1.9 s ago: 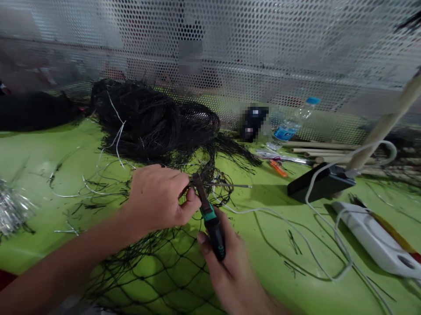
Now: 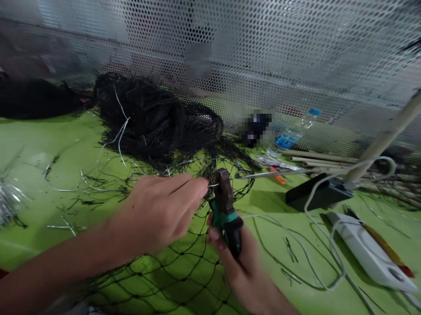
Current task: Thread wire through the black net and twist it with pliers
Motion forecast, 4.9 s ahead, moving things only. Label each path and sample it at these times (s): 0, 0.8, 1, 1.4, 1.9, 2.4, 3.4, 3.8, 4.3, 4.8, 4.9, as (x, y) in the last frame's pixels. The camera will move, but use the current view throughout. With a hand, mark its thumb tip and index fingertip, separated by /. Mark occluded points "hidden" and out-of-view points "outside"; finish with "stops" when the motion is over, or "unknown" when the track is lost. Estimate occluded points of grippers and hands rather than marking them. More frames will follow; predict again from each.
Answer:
green and black pliers: (228, 217) (223, 221) (222, 222) (221, 219) (224, 219) (225, 228) (228, 230) (230, 231) (231, 231) (232, 231) (228, 228)
silver wire hoop: (214, 184) (213, 188) (213, 190) (212, 186) (209, 180) (213, 183) (207, 183) (205, 184) (186, 171) (175, 159) (176, 158)
black mesh net: (174, 264) (172, 272) (173, 273) (167, 273) (174, 257) (173, 256) (171, 255) (175, 252) (178, 250) stops
left hand: (197, 192)/(198, 196) (197, 196)/(198, 209) (198, 198)/(198, 210) (199, 195)/(200, 204) (196, 184)/(194, 196) (199, 189)/(196, 190) (196, 187)/(193, 187) (195, 185)/(191, 194) (190, 186)/(184, 198) (196, 186)/(186, 195) (194, 184)/(186, 191)
right hand: (213, 227)/(210, 224) (207, 225)/(204, 221) (204, 230)/(201, 223) (204, 230)/(202, 226) (215, 231)/(208, 223) (219, 239)/(210, 227) unknown

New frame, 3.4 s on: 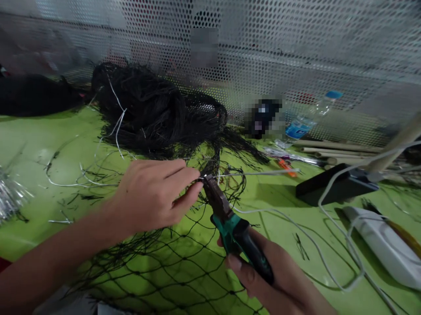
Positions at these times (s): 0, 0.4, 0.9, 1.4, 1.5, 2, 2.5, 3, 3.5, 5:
green and black pliers: (232, 227) (234, 228) (235, 228) (237, 229) (232, 226) (231, 216) (256, 217) (249, 220) (243, 225) hidden
silver wire hoop: (208, 177) (207, 178) (185, 164) (174, 151) (175, 150) (202, 153) (270, 169) (265, 182) (256, 199) (187, 99)
black mesh net: (168, 254) (172, 251) (176, 249) (177, 248) (177, 248) (172, 265) (214, 313) (200, 298) outside (181, 254)
left hand: (196, 181)/(193, 181) (195, 179)/(191, 189) (190, 180)/(183, 193) (195, 180)/(185, 190) (194, 178)/(186, 186) (202, 173)/(200, 179) (296, 187)/(275, 219) (289, 200)/(269, 226) (265, 220)/(236, 243) (187, 103)/(185, 118)

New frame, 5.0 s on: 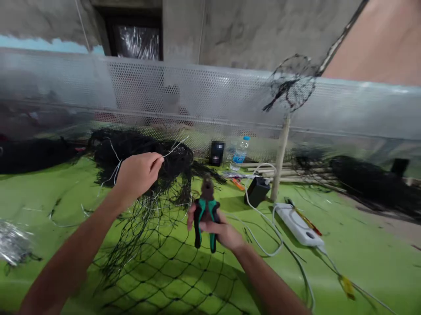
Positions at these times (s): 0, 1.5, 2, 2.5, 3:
silver wire hoop: (161, 157) (188, 174) (184, 179) (185, 178) (188, 177)
black mesh net: (164, 241) (166, 229) stops
left hand: (161, 160)/(161, 165) (176, 182)/(172, 192) (175, 183)/(173, 193) (181, 182)/(177, 193) (186, 179)/(184, 193)

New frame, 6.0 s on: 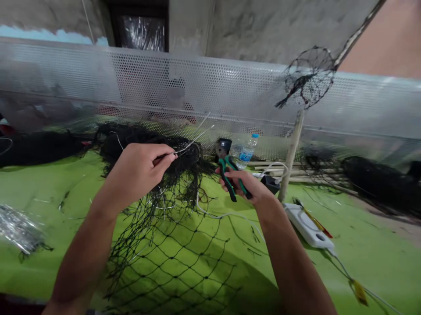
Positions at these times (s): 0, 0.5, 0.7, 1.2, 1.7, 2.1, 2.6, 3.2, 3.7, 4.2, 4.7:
green and black pliers: (226, 166) (212, 218) (212, 213) (210, 218) (212, 217) (210, 215) (209, 216) (208, 213) (211, 209) (209, 214) (212, 216)
silver wire hoop: (175, 154) (185, 161) (183, 165) (177, 172) (177, 170) (176, 168) (174, 168) (173, 167) (196, 179) (206, 187) (208, 189)
black mesh net: (168, 236) (171, 236) (178, 237) (182, 236) (179, 227) (176, 223) (173, 226) (173, 224) (177, 222) (171, 229) (173, 232)
left hand: (175, 155)/(174, 159) (179, 167)/(178, 174) (182, 177)/(181, 185) (179, 186)/(181, 199) (184, 184)/(186, 189) (181, 180)/(181, 193) (185, 181)/(181, 188) (183, 178)/(177, 188) (188, 180)/(186, 187) (197, 185)/(196, 201) (201, 190)/(201, 207)
right hand: (221, 170)/(216, 173) (206, 235)/(197, 236) (205, 224)/(200, 222) (205, 229)/(200, 217) (206, 231)/(204, 221) (205, 228)/(202, 217) (205, 227)/(204, 218) (204, 223)/(204, 217) (204, 220)/(200, 212) (199, 219)/(199, 206) (200, 218)/(202, 205)

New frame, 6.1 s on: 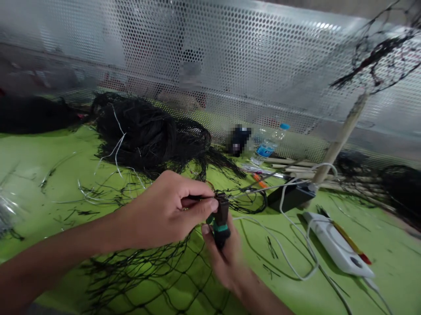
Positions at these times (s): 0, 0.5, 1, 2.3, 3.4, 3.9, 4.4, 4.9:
green and black pliers: (220, 224) (223, 225) (223, 226) (220, 219) (220, 224) (221, 223) (219, 222) (213, 215)
silver wire hoop: (220, 198) (227, 206) (233, 226) (204, 177) (198, 172) (200, 175) (196, 168) (185, 153)
black mesh net: (164, 264) (169, 282) (175, 292) (183, 282) (194, 295) (196, 299) (183, 297) (176, 265)
left hand: (214, 204)/(203, 223) (217, 219)/(192, 236) (220, 240)/(190, 253) (212, 206)/(202, 221) (213, 221)/(224, 210) (211, 219)/(225, 217) (212, 216)/(222, 207) (204, 190)/(213, 180)
right hand: (203, 223)/(205, 202) (208, 226)/(213, 204) (210, 230)/(226, 204) (205, 217)/(204, 202) (202, 222)/(204, 201) (207, 219)/(209, 198) (206, 218)/(206, 206) (198, 221)/(199, 199)

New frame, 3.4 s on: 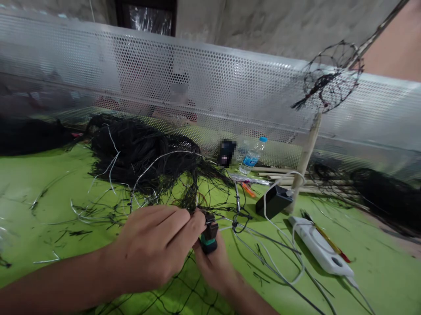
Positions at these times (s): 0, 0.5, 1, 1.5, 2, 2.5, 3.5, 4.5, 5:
green and black pliers: (209, 234) (210, 232) (209, 232) (203, 225) (205, 230) (202, 228) (200, 223) stops
silver wire hoop: (185, 186) (187, 188) (184, 182) (174, 169) (173, 169) (172, 168) (171, 165) (175, 167) (175, 165)
black mesh net: (178, 289) (180, 293) (169, 293) (165, 269) (164, 273) (163, 268) (163, 253) (162, 260) (163, 261)
left hand: (194, 226)/(204, 217) (193, 225)/(205, 223) (193, 222)/(202, 214) (189, 201)/(196, 192) (188, 203)/(197, 194) (189, 199)/(195, 190) (189, 192)/(194, 186) (191, 196)/(196, 188) (191, 195)/(197, 189)
right hand: (192, 233)/(194, 212) (197, 230)/(198, 209) (197, 229)/(196, 216) (189, 232)/(190, 210) (191, 236)/(192, 213) (190, 237)/(189, 219) (188, 231)/(187, 231) (190, 232)/(188, 222) (190, 232)/(187, 227)

